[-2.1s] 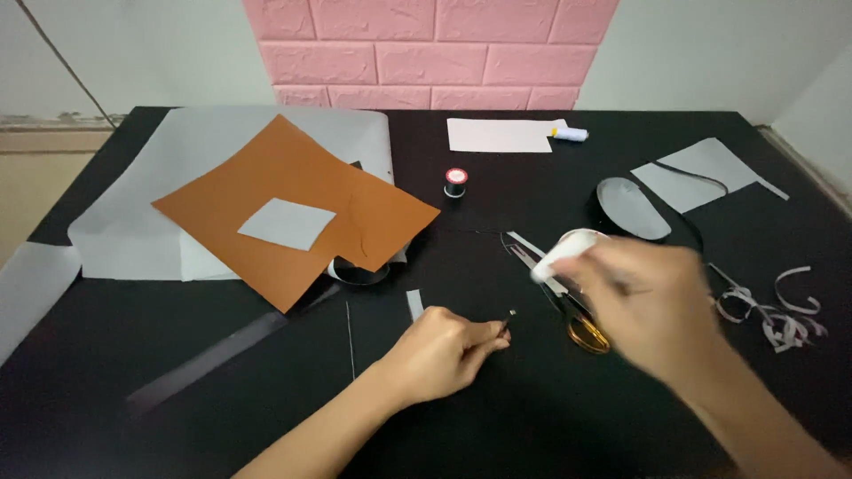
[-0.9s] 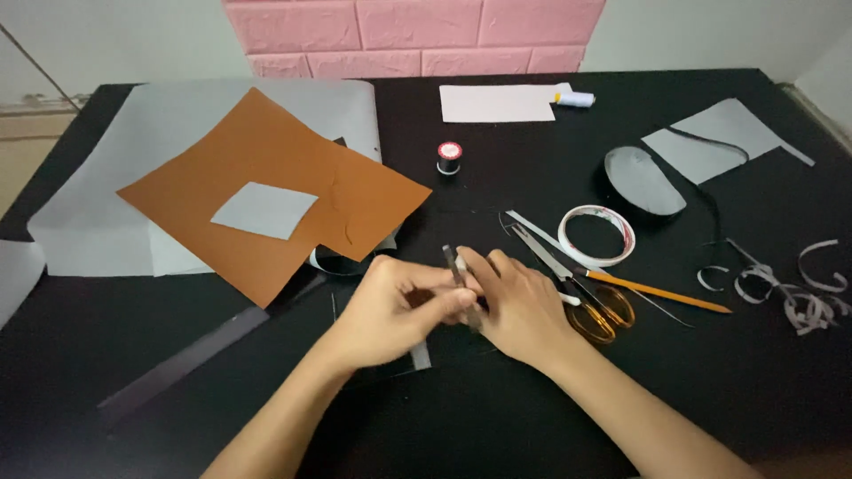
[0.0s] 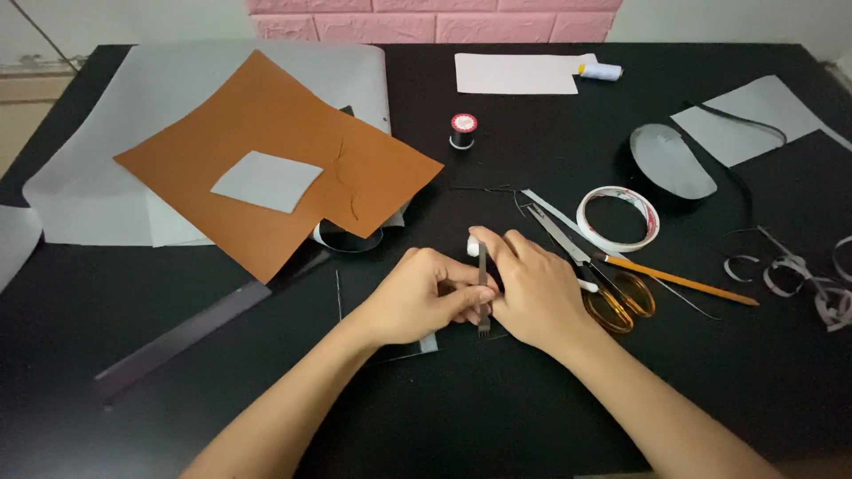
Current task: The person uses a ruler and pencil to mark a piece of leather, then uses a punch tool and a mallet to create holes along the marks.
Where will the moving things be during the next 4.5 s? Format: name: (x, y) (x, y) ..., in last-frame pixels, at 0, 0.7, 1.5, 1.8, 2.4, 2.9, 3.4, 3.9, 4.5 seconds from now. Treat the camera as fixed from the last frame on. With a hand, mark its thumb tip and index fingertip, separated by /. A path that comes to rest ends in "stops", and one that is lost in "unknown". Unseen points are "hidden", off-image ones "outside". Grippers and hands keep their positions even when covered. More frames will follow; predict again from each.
small white mallet: (474, 246) (474, 246) (563, 209) (597, 197) (528, 259) (521, 236) (476, 250) stops
metal pronged punch tool: (483, 289) (483, 290) (499, 300) (501, 303) (501, 308) (496, 312) (453, 297) (475, 290) (474, 289)
left hand: (492, 294)/(506, 290) (493, 293)/(499, 308) (501, 327)/(496, 334) (503, 328)/(502, 331) (503, 329)/(502, 328) (499, 338)/(497, 342) (476, 322)/(453, 336) (483, 303)/(495, 290) (479, 299)/(489, 284)
right hand: (492, 293)/(478, 233) (494, 293)/(478, 232) (552, 227)/(542, 236) (587, 223)/(628, 271) (556, 294)/(528, 287) (518, 254)/(520, 249) (464, 267)/(490, 270) (487, 285)/(488, 247) (487, 282)/(488, 248)

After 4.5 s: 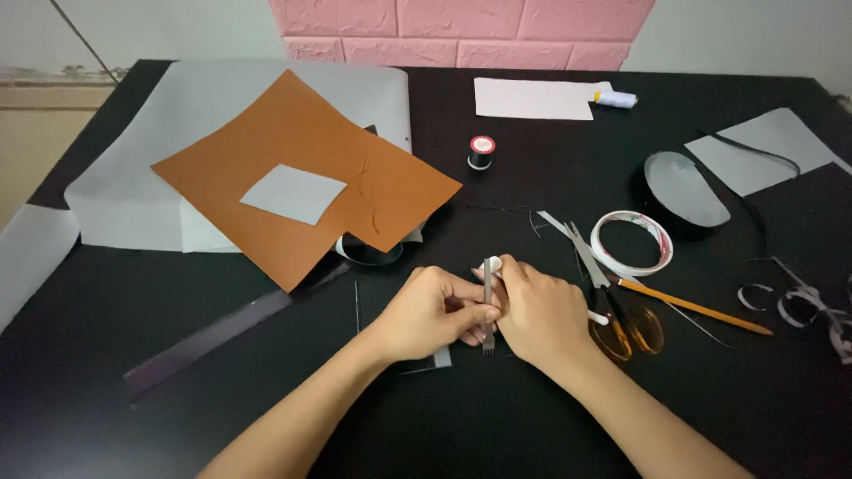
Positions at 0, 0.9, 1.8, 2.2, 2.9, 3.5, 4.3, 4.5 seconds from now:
small white mallet: (494, 265) (492, 265) (595, 229) (560, 254) (556, 239) (488, 272) stops
metal pronged punch tool: (489, 305) (489, 307) (506, 316) (514, 318) (511, 320) (472, 287) (483, 308) (482, 309)
left hand: (493, 315)/(503, 301) (500, 320)/(510, 309) (511, 345)/(508, 348) (515, 346)/(508, 351) (514, 351)/(513, 350) (482, 305)/(486, 318) (494, 321)/(496, 326) (491, 320)/(494, 330)
right hand: (500, 298)/(502, 266) (501, 307)/(504, 268) (592, 240)/(575, 246) (542, 281)/(569, 301) (553, 256)/(564, 272) (480, 301)/(502, 276) (494, 305)/(502, 269) (488, 292)/(503, 268)

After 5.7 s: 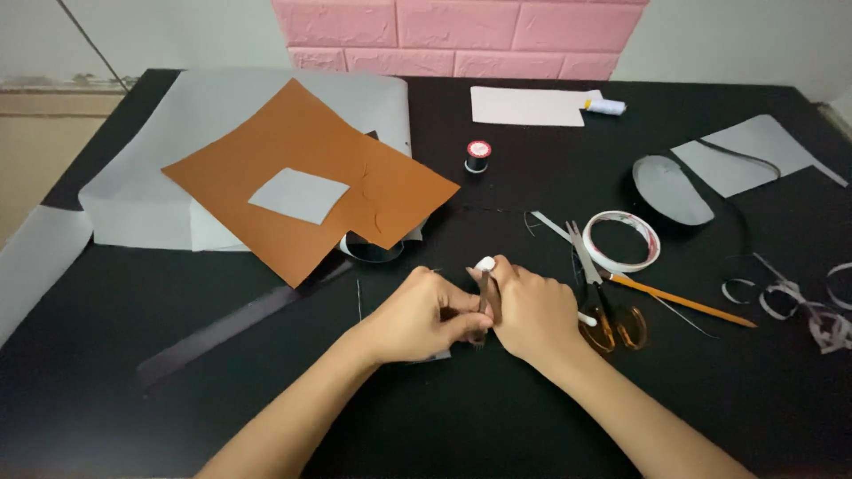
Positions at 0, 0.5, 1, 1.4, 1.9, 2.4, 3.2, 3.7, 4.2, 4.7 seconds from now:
small white mallet: (486, 265) (553, 237) (516, 262) (495, 253) (479, 270) (480, 270) (479, 269) (512, 239) (495, 276) (499, 286)
metal pronged punch tool: (485, 301) (491, 309) (493, 318) (487, 319) (461, 295) (465, 303) (479, 305) (479, 308) (484, 321) (479, 327)
left hand: (489, 320)/(494, 329) (495, 336)/(484, 346) (499, 342)/(488, 347) (495, 347)/(487, 351) (476, 307)/(470, 325) (477, 315)/(475, 330) (480, 326)/(482, 336) (486, 333)/(482, 343) (489, 348)/(478, 355) (486, 351)/(476, 354)
right hand: (485, 289)/(498, 274) (553, 253)/(543, 261) (547, 293)/(525, 292) (486, 266)/(504, 269) (475, 284)/(492, 281) (483, 290)/(490, 275) (478, 294)/(491, 279) (506, 244)/(508, 243) (493, 292)/(532, 293) (492, 298)/(524, 303)

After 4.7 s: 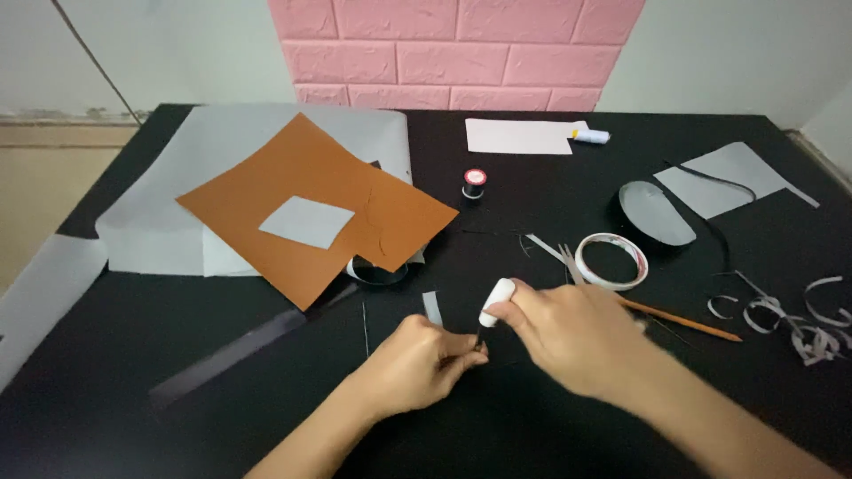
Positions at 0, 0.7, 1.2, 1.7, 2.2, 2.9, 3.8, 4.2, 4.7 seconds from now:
small white mallet: (497, 301) (502, 260) (474, 285) (474, 284) (473, 284) (475, 283) (475, 284) (479, 280) (522, 262)
metal pronged punch tool: (479, 339) (484, 339) (460, 322) (457, 318) (457, 322) (457, 321) (460, 325) (469, 329) (472, 335)
left hand: (486, 362)/(477, 366) (487, 365)/(483, 365) (472, 342)/(473, 349) (468, 336)/(465, 351) (469, 340)/(464, 355) (467, 336)/(462, 353) (470, 343)/(466, 357) (473, 352)/(476, 357) (476, 365)/(472, 367)
right hand: (491, 311)/(521, 316) (501, 270)/(516, 275) (467, 298)/(487, 297) (478, 299)/(486, 293) (478, 299)/(486, 295) (476, 293)/(487, 293) (472, 294)/(485, 287) (474, 285)/(494, 296) (525, 281)/(535, 285)

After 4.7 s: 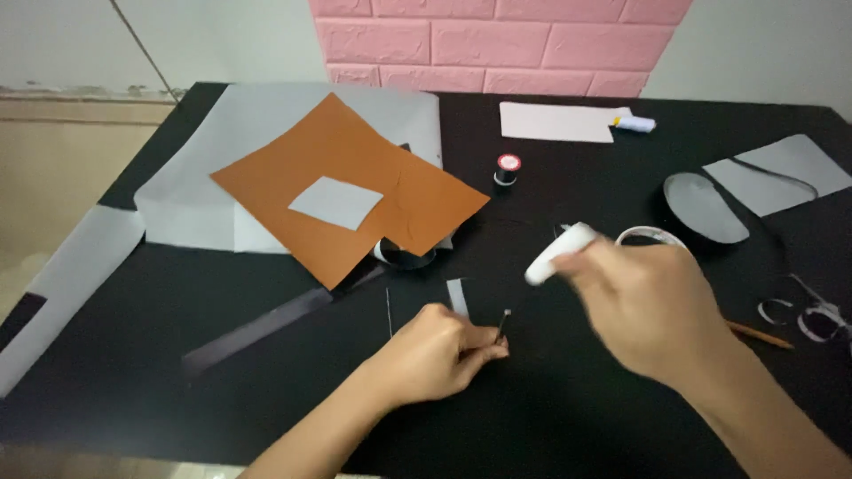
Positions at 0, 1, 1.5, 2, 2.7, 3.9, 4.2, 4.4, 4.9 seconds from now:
small white mallet: (559, 253) (503, 270) (498, 278) stops
metal pronged punch tool: (502, 326) (497, 326) (482, 313) (482, 308) (484, 312) (481, 312) (481, 312) (482, 312) (491, 313)
left hand: (505, 356)/(500, 358) (501, 349)/(500, 353) (495, 330)/(491, 342) (489, 327)/(486, 344) (496, 330)/(488, 345) (493, 330)/(489, 342) (493, 331)/(488, 343) (493, 334)/(488, 347) (494, 341)/(494, 346)
right hand: (562, 272)/(572, 278) (494, 282)/(517, 283) (498, 291)/(509, 286) (497, 285)/(510, 287) (498, 284)/(512, 295) (498, 284)/(511, 289) stops

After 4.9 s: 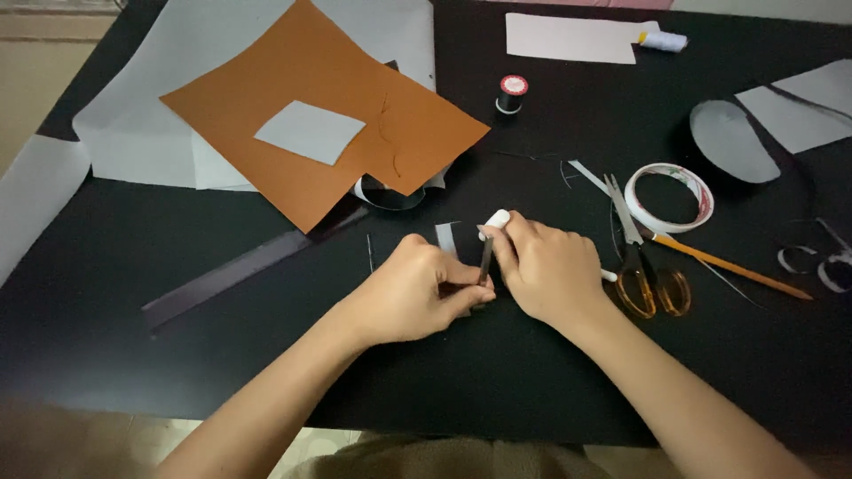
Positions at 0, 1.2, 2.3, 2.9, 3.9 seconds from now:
small white mallet: (495, 222) (558, 202) (521, 233) (644, 177) (598, 149)
metal pronged punch tool: (486, 262) (490, 281) (485, 285) (592, 138) (575, 137)
black leather piece with grey strip: (457, 267) (457, 267) (457, 267) (453, 270) (485, 287)
left hand: (488, 293)/(488, 299) (491, 309)/(481, 317) (476, 268)/(486, 206) (470, 292)/(473, 206) (470, 239)/(467, 193)
right hand: (495, 232)/(509, 231) (557, 219)/(554, 225) (501, 260)/(500, 260) (616, 147)/(620, 148) (575, 158)/(582, 144)

